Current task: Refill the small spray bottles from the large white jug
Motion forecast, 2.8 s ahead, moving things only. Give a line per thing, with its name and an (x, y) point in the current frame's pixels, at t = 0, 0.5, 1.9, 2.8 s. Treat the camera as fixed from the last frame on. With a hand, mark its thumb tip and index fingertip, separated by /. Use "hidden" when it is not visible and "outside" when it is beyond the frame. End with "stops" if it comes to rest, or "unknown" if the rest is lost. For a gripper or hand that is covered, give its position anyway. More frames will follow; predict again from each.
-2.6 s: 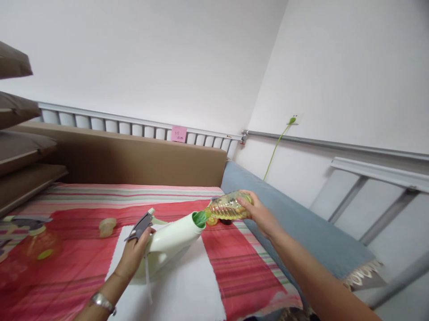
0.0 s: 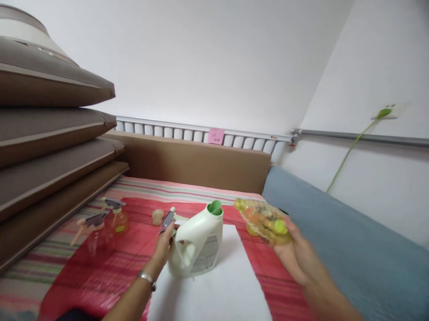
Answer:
ribbed yellow spray bottle: (265, 221) (252, 279) (199, 305) (193, 318)
grey and white spray head: (168, 220) (161, 213) (161, 242) (164, 240)
left hand: (175, 222)/(182, 231) (163, 214)/(172, 215) (165, 247)/(183, 251) (165, 248)/(178, 267)
right hand: (280, 214)/(268, 205) (272, 268)/(256, 261) (222, 302)/(205, 285) outside/(193, 288)

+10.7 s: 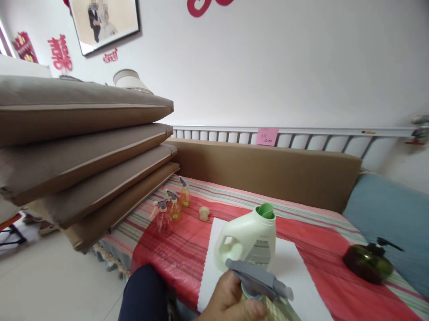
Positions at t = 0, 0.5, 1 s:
ribbed yellow spray bottle: (273, 312) (270, 318) outside
grey and pale green spray head: (258, 281) (248, 270) (239, 261)

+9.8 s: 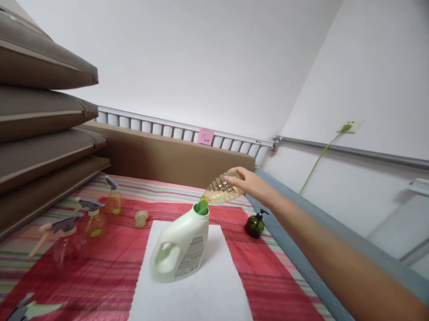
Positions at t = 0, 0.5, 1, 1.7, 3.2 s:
ribbed yellow spray bottle: (223, 188) (223, 187) (228, 185) (202, 294) outside
grey and pale green spray head: hidden hidden hidden (89, 228) (116, 261)
right hand: (224, 176)/(227, 173) (221, 178)/(223, 166) (232, 176)/(231, 168) (227, 271)/(209, 268) (203, 311)/(159, 299)

